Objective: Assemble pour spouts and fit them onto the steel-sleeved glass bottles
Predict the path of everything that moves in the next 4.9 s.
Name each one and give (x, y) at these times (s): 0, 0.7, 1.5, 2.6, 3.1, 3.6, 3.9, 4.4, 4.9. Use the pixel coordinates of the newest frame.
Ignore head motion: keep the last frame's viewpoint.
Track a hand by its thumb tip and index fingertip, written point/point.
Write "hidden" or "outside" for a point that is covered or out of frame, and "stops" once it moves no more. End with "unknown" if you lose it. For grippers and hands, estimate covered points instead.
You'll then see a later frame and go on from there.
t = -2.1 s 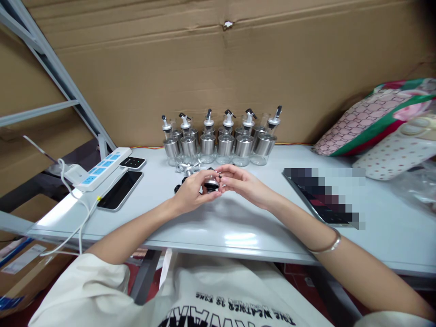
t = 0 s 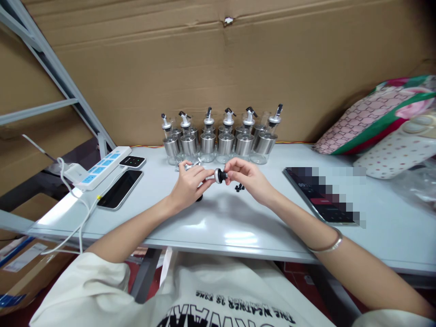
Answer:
left hand: (214, 178)/(214, 177) (215, 179)/(214, 177) (215, 182)/(215, 178) (218, 183)/(215, 182) (218, 182)/(216, 184) (219, 181)/(215, 187) (218, 182)/(215, 187) (217, 177)/(202, 189) (210, 169)/(208, 192)
right hand: (223, 173)/(227, 171) (224, 176)/(228, 173) (228, 181)/(232, 177) (227, 184)/(228, 177) (227, 183)/(231, 178) (228, 186)/(231, 182) (228, 186)/(231, 182) (224, 185)/(225, 184) (219, 186)/(214, 176)

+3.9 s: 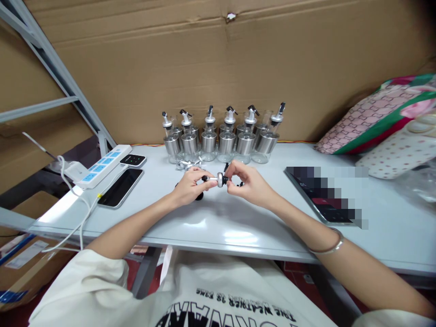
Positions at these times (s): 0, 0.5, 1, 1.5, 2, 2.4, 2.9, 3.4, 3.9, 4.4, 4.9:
silver pour spout with black stopper: (219, 180) (217, 178) (215, 177) (220, 184) (220, 184) (317, 75) (280, 109) outside (246, 148) (249, 133) (242, 139)
steel-sleeved glass bottle: (260, 137) (260, 137) (260, 137) (260, 137) (260, 137) (260, 137) (261, 135) (366, 78) (231, 195) (224, 191) (229, 195)
left hand: (219, 180)/(215, 185) (217, 176)/(203, 188) (211, 167)/(208, 191) (219, 175)/(211, 196) (220, 185)/(216, 194) (231, 215)/(237, 213) (237, 233)/(246, 222) (240, 227)/(229, 175) (239, 240)/(242, 212) (232, 221)/(241, 209) (232, 228)/(241, 211)
right hand: (228, 185)/(232, 181) (225, 184)/(226, 182) (220, 185)/(214, 174) (215, 188)/(215, 186) (218, 188)/(218, 188) (298, 83)/(307, 81) (271, 117)/(272, 117) (398, 22)/(432, 1) (224, 157)/(237, 154) (233, 135)/(237, 151) (226, 105)/(235, 126)

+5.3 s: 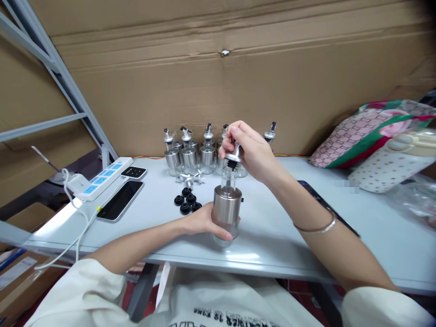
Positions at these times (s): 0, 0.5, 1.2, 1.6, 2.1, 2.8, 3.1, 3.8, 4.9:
silver pour spout with black stopper: (234, 156) (232, 165) (230, 164) (227, 165) (226, 167) (227, 168) (227, 170) (225, 173) (231, 170)
right hand: (226, 123)/(232, 137) (223, 144)/(220, 143) (238, 132)/(232, 162) (227, 144)/(232, 164) (232, 146)/(226, 168) (241, 162)/(228, 172) (235, 172)/(229, 175) (225, 154)/(227, 175) (206, 179)/(220, 175)

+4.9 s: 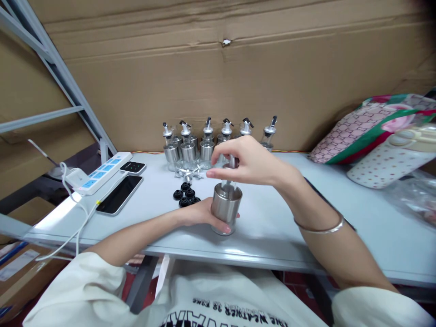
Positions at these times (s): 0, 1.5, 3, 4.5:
silver pour spout with black stopper: (230, 164) (262, 123) stops
steel-sleeved glass bottle: (225, 205) (245, 172) (255, 148) (255, 148)
left hand: (232, 235)/(238, 215) (232, 206)/(234, 200) (234, 213)/(234, 207) (234, 212)/(235, 209)
right hand: (205, 173)/(219, 169) (248, 129)/(254, 113) unknown

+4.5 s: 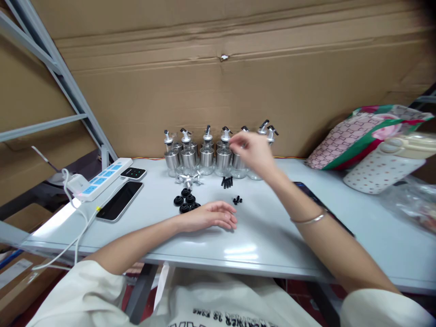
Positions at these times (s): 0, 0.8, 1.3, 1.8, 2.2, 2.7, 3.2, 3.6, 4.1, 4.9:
silver pour spout body: (197, 178) (203, 177) (215, 183) (214, 187) (219, 192) stops
left hand: (234, 218)/(235, 214) (232, 212)/(234, 210) (219, 191)/(221, 192) (221, 193)/(223, 196) (225, 199)/(228, 205) (224, 197)/(229, 208) (227, 202)/(230, 214) stops
right hand: (233, 146)/(228, 142) (210, 179)/(211, 183) (219, 186)/(222, 196) (216, 197)/(220, 204) (223, 181)/(224, 184) (222, 184)/(223, 186) (223, 183)/(222, 187) (241, 192)/(240, 194) (239, 193)/(238, 194) (240, 191)/(236, 194)

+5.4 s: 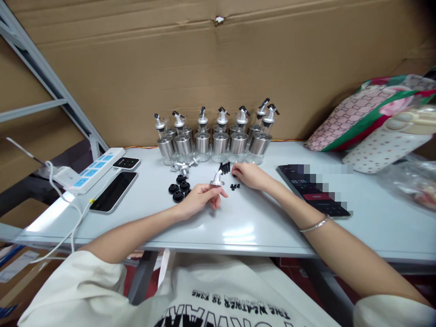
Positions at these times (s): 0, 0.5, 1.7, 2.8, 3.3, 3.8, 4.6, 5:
silver pour spout body: (217, 179) (217, 179) (219, 182) (219, 183) (220, 184) (220, 183) (228, 168) (230, 166)
small black spout flip cap: (230, 172) (221, 167) (220, 169) (223, 172) (225, 174) (226, 174) (234, 160) (236, 157)
left hand: (223, 188)/(228, 199) (224, 188)/(227, 199) (226, 191)/(222, 203) (223, 192)/(220, 205) (225, 193)/(221, 205) (224, 190)/(220, 204) (197, 183)/(194, 186) (181, 183)/(187, 181)
right hand: (235, 171)/(233, 176) (222, 168)/(226, 169) (222, 167)/(226, 172) (222, 165)/(213, 179) (225, 167)/(218, 180) (227, 170)/(217, 179) (232, 149)/(226, 163) (233, 147)/(229, 160)

